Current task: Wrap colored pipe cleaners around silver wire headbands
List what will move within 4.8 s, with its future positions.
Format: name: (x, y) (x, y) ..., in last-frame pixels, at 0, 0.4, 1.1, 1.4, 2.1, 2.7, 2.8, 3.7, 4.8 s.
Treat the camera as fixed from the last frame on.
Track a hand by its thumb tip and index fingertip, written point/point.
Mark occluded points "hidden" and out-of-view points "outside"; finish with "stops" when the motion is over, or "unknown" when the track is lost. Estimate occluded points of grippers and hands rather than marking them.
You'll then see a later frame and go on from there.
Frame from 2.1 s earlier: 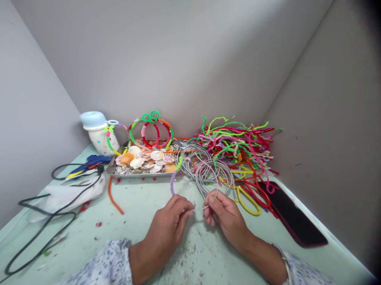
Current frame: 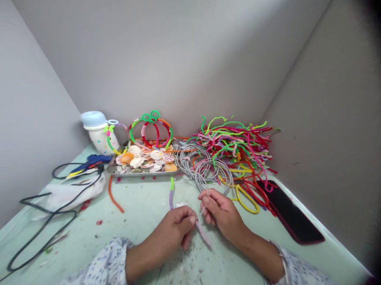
pale pink pipe cleaner: (200, 228) (197, 223) (198, 217) (197, 206) (201, 213) (201, 208) (201, 207) (198, 202) (197, 205)
left hand: (197, 217)/(196, 228) (192, 218)/(194, 221) (190, 213)/(194, 213) (188, 206)/(190, 208) (190, 209)/(192, 216) (190, 211)/(193, 217) (190, 212)/(193, 217) (191, 212)/(193, 218) (192, 216)/(190, 221)
right hand: (204, 195)/(199, 200) (203, 192)/(200, 200) (205, 188)/(202, 197) (211, 193)/(211, 194) (198, 211)/(194, 207) (197, 211)/(195, 213) (196, 212)/(196, 214) (196, 208)/(199, 215) (197, 207)/(202, 217)

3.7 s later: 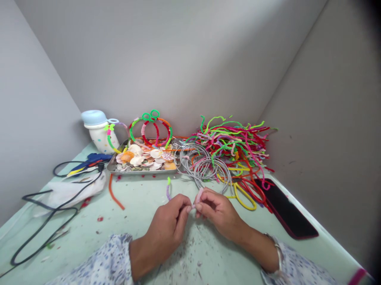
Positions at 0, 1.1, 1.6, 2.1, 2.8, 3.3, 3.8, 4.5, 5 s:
pale pink pipe cleaner: (198, 199) (196, 201) (195, 203) (193, 203) (192, 206) (192, 206) stops
right hand: (195, 204)/(198, 211) (197, 203)/(201, 213) (198, 206)/(199, 203) (199, 207)/(195, 205) (199, 206)/(194, 203) (200, 206)/(195, 206) (199, 206)/(194, 205) (199, 208)/(194, 206) (198, 206)/(195, 212)

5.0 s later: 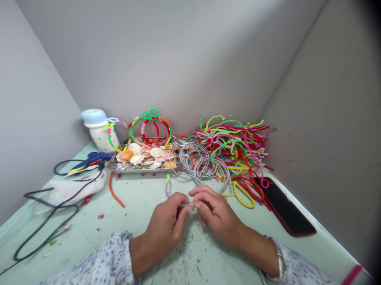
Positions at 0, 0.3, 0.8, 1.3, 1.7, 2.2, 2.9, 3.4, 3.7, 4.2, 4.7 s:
left hand: (189, 208)/(189, 211) (189, 209)/(190, 211) (189, 207)/(189, 211) (190, 208)/(191, 211) (187, 201)/(194, 199) (188, 201)/(192, 204) (187, 201)/(190, 210) (187, 200)/(190, 209) (187, 201)/(189, 211) (187, 205)/(190, 209) (187, 203)/(191, 204)
right hand: (197, 204)/(194, 209) (196, 202)/(196, 211) (196, 203)/(195, 206) (196, 202)/(196, 214) (201, 197)/(197, 192) (199, 199)/(194, 198) stops

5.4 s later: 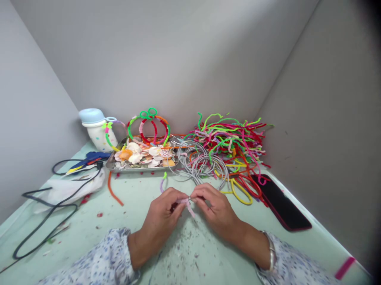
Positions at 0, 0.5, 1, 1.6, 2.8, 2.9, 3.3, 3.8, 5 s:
left hand: (185, 201)/(189, 202) (185, 202)/(188, 205) (185, 202)/(190, 205) (186, 203)/(189, 206) (188, 205)/(187, 209) (188, 205)/(187, 209) (188, 205)/(187, 210) (190, 208)/(186, 211) (186, 202)/(186, 205)
right hand: (197, 198)/(191, 200) (197, 200)/(191, 200) (195, 201)/(190, 197) (194, 201)/(191, 199) (192, 201)/(194, 206) (192, 201)/(194, 207) (192, 199)/(194, 208) (192, 199)/(195, 210) (195, 202)/(189, 201)

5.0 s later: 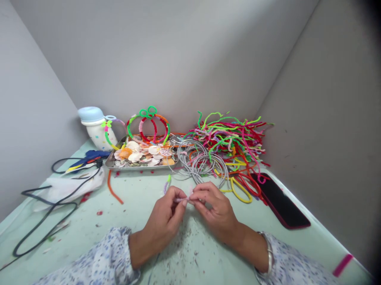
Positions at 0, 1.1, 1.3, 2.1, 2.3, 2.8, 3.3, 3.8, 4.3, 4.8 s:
pale pink pipe cleaner: (188, 198) (188, 199) (188, 200) (189, 201) (189, 203) (188, 202) (191, 205) (189, 200) (189, 202) (190, 203)
right hand: (195, 200)/(189, 199) (194, 200)/(189, 198) (193, 200)/(189, 200) (193, 201)/(190, 200) (193, 201)/(191, 203) (193, 199)/(190, 201) (194, 199)/(194, 208) (199, 191)/(194, 187) (197, 199)/(190, 196) (194, 201)/(188, 199)

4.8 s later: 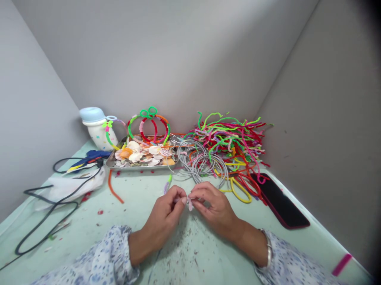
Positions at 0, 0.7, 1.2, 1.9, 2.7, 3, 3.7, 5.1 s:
pale pink pipe cleaner: (189, 203) (190, 200) (190, 199) (188, 202) (189, 205) (188, 203) (186, 195) (187, 200)
left hand: (186, 198)/(187, 203) (188, 198)/(190, 205) (187, 198)/(189, 206) (189, 202)/(190, 206) (186, 207)/(185, 213) (188, 205)/(188, 209) (185, 197)/(188, 198) (187, 200)/(187, 205)
right hand: (194, 201)/(188, 198) (194, 199)/(190, 198) (192, 201)/(189, 197) (193, 197)/(192, 202) (192, 202)/(192, 207) (192, 199)/(193, 204) (195, 200)/(194, 198) (195, 199)/(190, 198)

